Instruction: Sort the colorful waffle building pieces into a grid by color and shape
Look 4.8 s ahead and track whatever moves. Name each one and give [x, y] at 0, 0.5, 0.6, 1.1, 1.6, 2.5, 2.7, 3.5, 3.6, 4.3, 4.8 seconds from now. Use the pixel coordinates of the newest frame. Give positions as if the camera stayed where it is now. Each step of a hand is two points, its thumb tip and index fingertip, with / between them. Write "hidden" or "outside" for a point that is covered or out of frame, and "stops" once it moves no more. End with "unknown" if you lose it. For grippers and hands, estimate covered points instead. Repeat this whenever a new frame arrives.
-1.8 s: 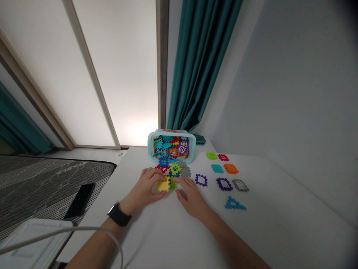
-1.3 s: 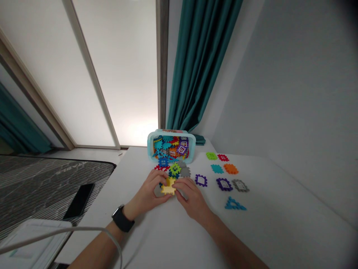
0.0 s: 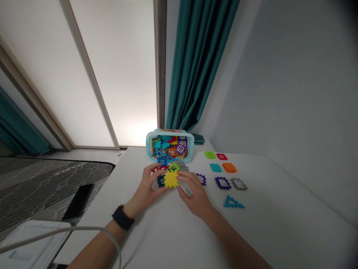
yellow solid square waffle piece: [171, 179] [171, 180] [171, 179] [171, 180] [172, 179] [180, 179] [179, 178] [178, 178] [179, 177] [176, 177] [188, 181]
left hand: [168, 187]/[168, 172] [168, 187]/[168, 173] [168, 187]/[168, 173] [168, 187]/[168, 174] [169, 186]/[169, 172] [172, 184]/[176, 175] [175, 186]/[174, 174] [172, 182]/[173, 175] [176, 188]/[174, 174] [170, 184]/[172, 171] [184, 190]/[184, 178]
right hand: [180, 188]/[175, 180] [180, 186]/[176, 177] [180, 187]/[175, 177] [180, 187]/[175, 177] [180, 185]/[176, 176] [183, 178]/[184, 177] [184, 177]/[187, 178] [183, 177]/[188, 180] [184, 176]/[188, 180] [182, 187]/[179, 179] [193, 188]/[189, 178]

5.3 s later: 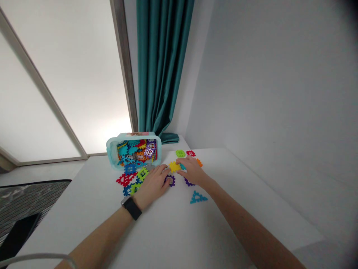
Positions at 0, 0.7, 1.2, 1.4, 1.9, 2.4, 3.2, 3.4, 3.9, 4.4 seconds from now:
gray solid square waffle piece: [152, 172] [152, 172] [152, 172] [152, 172] [152, 172] [152, 172] [152, 172] [151, 177] [151, 185] [151, 188]
left hand: [170, 179]/[173, 172] [177, 180]/[176, 175] [177, 180]/[176, 173] [177, 180]/[175, 172] [177, 180]/[176, 171] [162, 179]/[165, 169] [129, 185]/[133, 179] [131, 188]/[135, 179] [137, 197]/[140, 187] [136, 197]/[139, 187]
right hand: [177, 172]/[175, 166] [183, 167]/[179, 166] [193, 168]/[189, 167] [193, 168]/[190, 166] [194, 167]/[190, 166] [188, 169]/[184, 167] [156, 188]/[148, 181] [154, 187]/[147, 178] [152, 188]/[147, 189] [151, 193]/[149, 190]

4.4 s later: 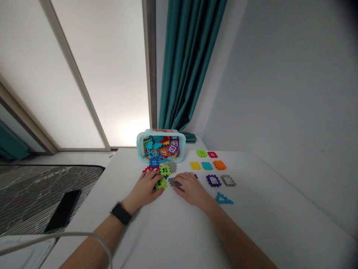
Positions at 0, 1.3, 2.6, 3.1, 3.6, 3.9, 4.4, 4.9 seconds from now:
gray solid square waffle piece: [175, 182] [167, 177] [174, 181] [169, 179] [172, 180] [171, 183] [167, 180] [171, 179]
left hand: [162, 189]/[164, 180] [162, 185]/[163, 171] [164, 188]/[164, 178] [164, 188]/[164, 175] [164, 187]/[163, 179] [167, 192]/[168, 177] [164, 186]/[164, 173] [166, 186]/[167, 174]
right hand: [175, 187]/[173, 184] [176, 183]/[170, 175] [180, 178]/[173, 176] [175, 181]/[173, 171] [179, 178]/[172, 174] [177, 179]/[171, 174] [173, 187]/[168, 177] [176, 186]/[171, 177]

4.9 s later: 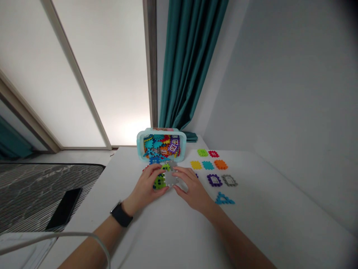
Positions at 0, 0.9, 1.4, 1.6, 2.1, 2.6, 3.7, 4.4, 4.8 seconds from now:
gray solid square waffle piece: [171, 179] [238, 170] [237, 169] [234, 166] stops
left hand: [166, 186]/[166, 173] [219, 178]/[220, 171] [221, 177]/[225, 170] [219, 176]/[224, 171] [217, 176]/[222, 172] [217, 177]/[222, 173] [222, 179]/[223, 176] [175, 170]/[176, 167] [159, 171]/[160, 170]
right hand: [176, 185]/[171, 176] [243, 178]/[239, 170] [242, 175]/[236, 170] [240, 172]/[233, 167] [239, 171]/[231, 167] [238, 170]/[231, 167] [243, 170]/[237, 164] [194, 166]/[189, 162] [176, 173]/[171, 170]

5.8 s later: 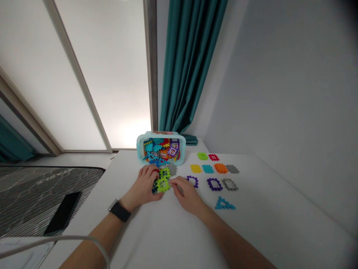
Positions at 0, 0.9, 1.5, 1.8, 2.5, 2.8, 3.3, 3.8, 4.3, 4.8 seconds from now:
lime green window waffle piece: [163, 185] [169, 186] [171, 176] [169, 176] [169, 179] [169, 179] [170, 178] [169, 178] [171, 180] [170, 181]
left hand: [159, 193]/[159, 181] [167, 193]/[166, 180] [163, 183]/[164, 175] [165, 185]/[163, 173] [165, 186]/[165, 174] [165, 186]/[165, 173] [168, 186]/[166, 172] [167, 187]/[166, 174] [165, 179]/[165, 184] [167, 180]/[163, 186]
right hand: [174, 186]/[168, 186] [176, 183]/[170, 178] [175, 179]/[180, 178] [174, 181]/[177, 181] [175, 187]/[170, 179] [175, 186]/[170, 180] [175, 185]/[173, 172] [175, 186]/[172, 177] [177, 179]/[177, 182] [175, 179]/[176, 186]

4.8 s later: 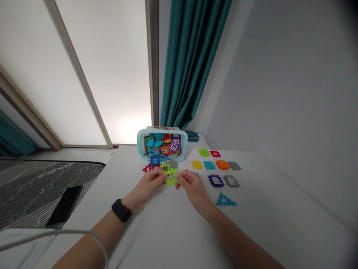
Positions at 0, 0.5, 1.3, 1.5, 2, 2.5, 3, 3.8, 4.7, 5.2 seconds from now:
lime green window waffle piece: [171, 177] [172, 178] [169, 175] [170, 176] [172, 177] [183, 172] [205, 162] [206, 150] stops
left hand: [168, 176]/[164, 182] [170, 183]/[170, 179] [167, 184]/[165, 170] [167, 185]/[166, 170] [168, 185]/[167, 171] [179, 179]/[180, 167] [203, 169]/[202, 159] [201, 156]/[202, 147] [203, 159]/[204, 150] [204, 160]/[203, 152]
right hand: [176, 175]/[177, 181] [178, 179]/[175, 181] [175, 184]/[171, 179] [175, 185]/[169, 181] [176, 184]/[172, 174] [187, 180]/[183, 168] [210, 168]/[207, 159] [210, 153]/[207, 148] stops

